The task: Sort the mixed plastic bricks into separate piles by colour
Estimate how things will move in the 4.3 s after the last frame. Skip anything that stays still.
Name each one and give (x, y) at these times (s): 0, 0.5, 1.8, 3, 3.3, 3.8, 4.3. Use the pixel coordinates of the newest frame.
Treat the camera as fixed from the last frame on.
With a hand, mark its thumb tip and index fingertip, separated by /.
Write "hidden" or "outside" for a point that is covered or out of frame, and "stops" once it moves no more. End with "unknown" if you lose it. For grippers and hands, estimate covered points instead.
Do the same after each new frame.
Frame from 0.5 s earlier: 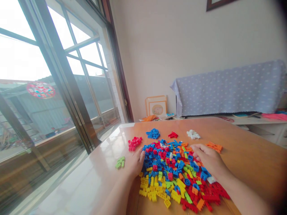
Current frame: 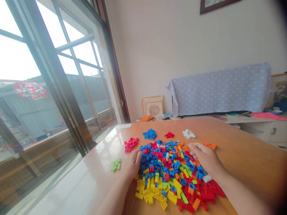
left hand: (141, 153)/(142, 151) (139, 151)/(140, 150) (136, 136)/(135, 134) (164, 156)/(165, 156) (168, 161)/(170, 157) stops
right hand: (190, 145)/(188, 147) (191, 146)/(188, 147) (193, 155)/(191, 155) (195, 157)/(194, 158) (186, 158)/(183, 156) (180, 154)/(181, 159) (173, 159)/(170, 158)

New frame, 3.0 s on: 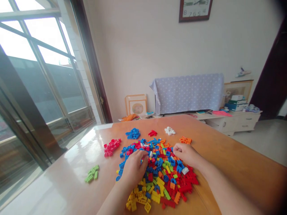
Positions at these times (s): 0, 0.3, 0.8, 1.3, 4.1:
left hand: (148, 157)/(150, 157) (152, 162)/(154, 157) (150, 162)/(153, 159) (152, 162)/(154, 160) (149, 163)/(145, 161)
right hand: (176, 154)/(175, 155) (169, 155)/(166, 154) (163, 152)/(164, 158) (157, 160)/(154, 158) unknown

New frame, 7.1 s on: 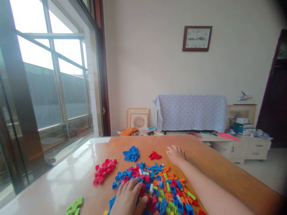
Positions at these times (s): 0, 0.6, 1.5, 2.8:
right hand: (168, 151)/(168, 148) (168, 151)/(169, 151) (174, 141)/(173, 142) (157, 155)/(157, 153)

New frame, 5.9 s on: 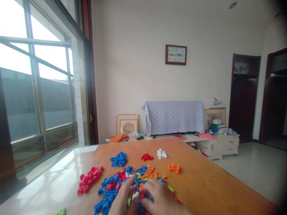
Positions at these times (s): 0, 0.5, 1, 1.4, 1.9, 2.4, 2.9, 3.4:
small pinkish-red brick: (142, 195) (149, 189) (148, 191) (146, 194) (138, 196) hidden hidden hidden
left hand: (135, 194)/(135, 177) (129, 192)/(130, 179) (128, 194)/(131, 190) (138, 205)/(141, 193) (135, 204)/(138, 197) unknown
right hand: (144, 200)/(143, 193) (152, 192)/(150, 189) (153, 194)/(151, 192) (150, 197)/(147, 195) (146, 201)/(142, 190) (151, 191)/(147, 185) (151, 190)/(147, 188) (151, 190)/(147, 189)

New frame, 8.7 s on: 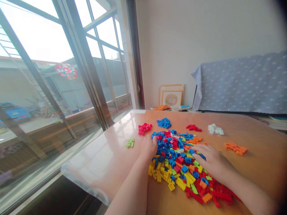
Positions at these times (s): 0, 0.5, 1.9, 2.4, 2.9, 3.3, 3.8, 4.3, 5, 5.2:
left hand: (156, 136)/(156, 139) (159, 132)/(164, 134) (179, 148)/(178, 148) unknown
right hand: (195, 154)/(192, 149) (194, 154)/(190, 149) (191, 154)/(187, 150) (192, 154)/(188, 150) (192, 154)/(188, 150) (193, 154)/(189, 150) (197, 151)/(192, 148) (211, 147)/(202, 144) (221, 146)/(214, 144) (221, 146)/(213, 142)

